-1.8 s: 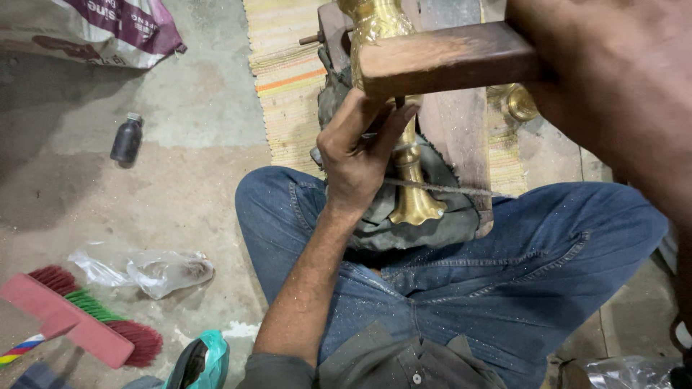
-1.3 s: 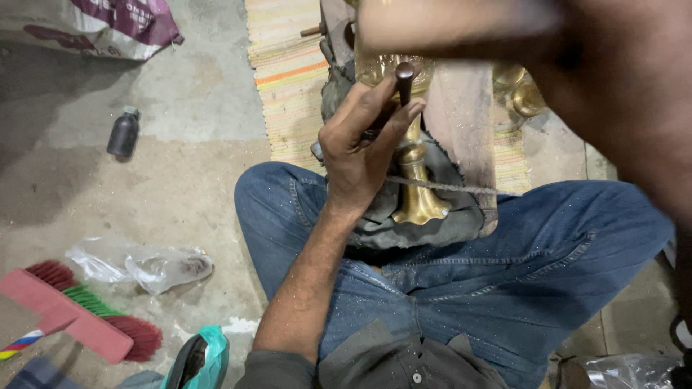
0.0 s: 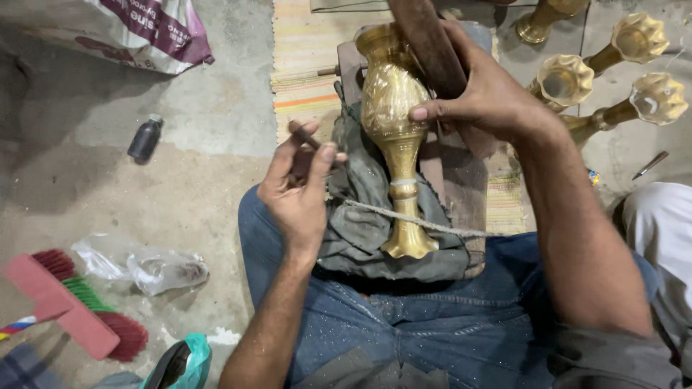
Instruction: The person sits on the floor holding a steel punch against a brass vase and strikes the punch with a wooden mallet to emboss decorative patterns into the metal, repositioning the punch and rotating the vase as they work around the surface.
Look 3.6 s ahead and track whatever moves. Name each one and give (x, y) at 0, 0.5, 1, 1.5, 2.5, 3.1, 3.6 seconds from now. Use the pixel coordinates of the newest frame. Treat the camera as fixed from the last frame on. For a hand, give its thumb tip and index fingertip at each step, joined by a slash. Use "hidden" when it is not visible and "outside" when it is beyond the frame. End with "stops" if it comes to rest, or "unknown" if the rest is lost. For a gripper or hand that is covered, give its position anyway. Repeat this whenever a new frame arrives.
wooden mallet: (441, 67) (537, 70) (602, 84) (597, 82) (603, 87) (570, 88) (571, 95)
steel punch: (314, 143) (467, 123) (474, 133) (472, 132) (481, 126) (479, 125) (475, 124)
left hand: (329, 147)/(313, 121) (471, 142)/(475, 106) (471, 143)/(475, 114) (476, 142)/(475, 121) (483, 139)/(490, 111) (479, 141)/(485, 112) (472, 141)/(479, 111)
right hand: (410, 123)/(421, 20) (518, 92)/(550, 56) (636, 83)/(659, 57) (617, 85)/(625, 76) (571, 94)/(589, 90) (574, 97)/(592, 91) (574, 100)/(588, 93)

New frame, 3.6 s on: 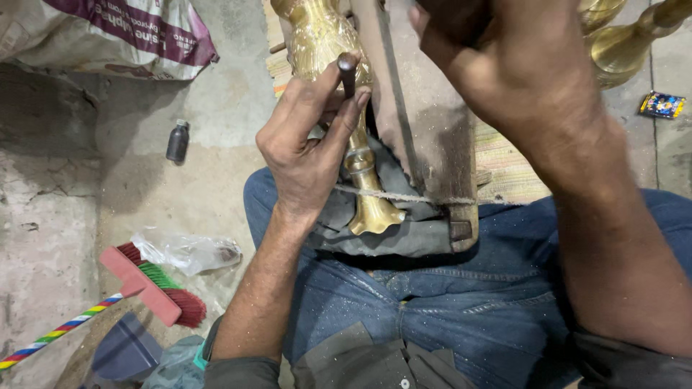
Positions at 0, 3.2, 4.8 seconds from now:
wooden mallet: (456, 17) (380, 68) hidden
steel punch: (348, 82) (304, 126) (310, 111)
left hand: (360, 101)/(339, 66) (323, 137)/(289, 114) (328, 132)/(298, 100)
right hand: (467, 23)/(472, 10) (435, 55)/(454, 61) unknown

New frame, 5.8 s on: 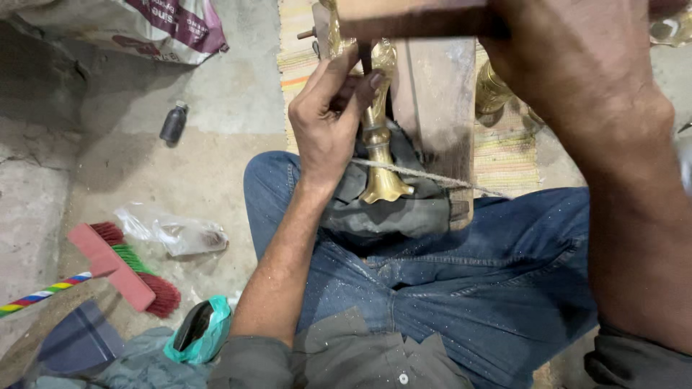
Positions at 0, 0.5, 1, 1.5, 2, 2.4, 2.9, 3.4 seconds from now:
wooden mallet: (476, 17) (473, 11) (462, 1) outside (462, 12) outside outside (462, 14)
steel punch: (365, 62) (348, 56) (369, 51) (371, 45) (373, 51) (375, 42) stops
left hand: (376, 80)/(358, 43) (362, 73)/(347, 38) (373, 73)/(367, 39) (372, 70)/(367, 31) (373, 72)/(370, 38) (374, 72)/(370, 32) stops
right hand: (491, 13)/(500, 5) (496, 16)/outside (466, 22)/outside (466, 13)/outside (472, 11)/(491, 17) (462, 5)/(482, 12) (466, 18)/(471, 10) (487, 22)/outside

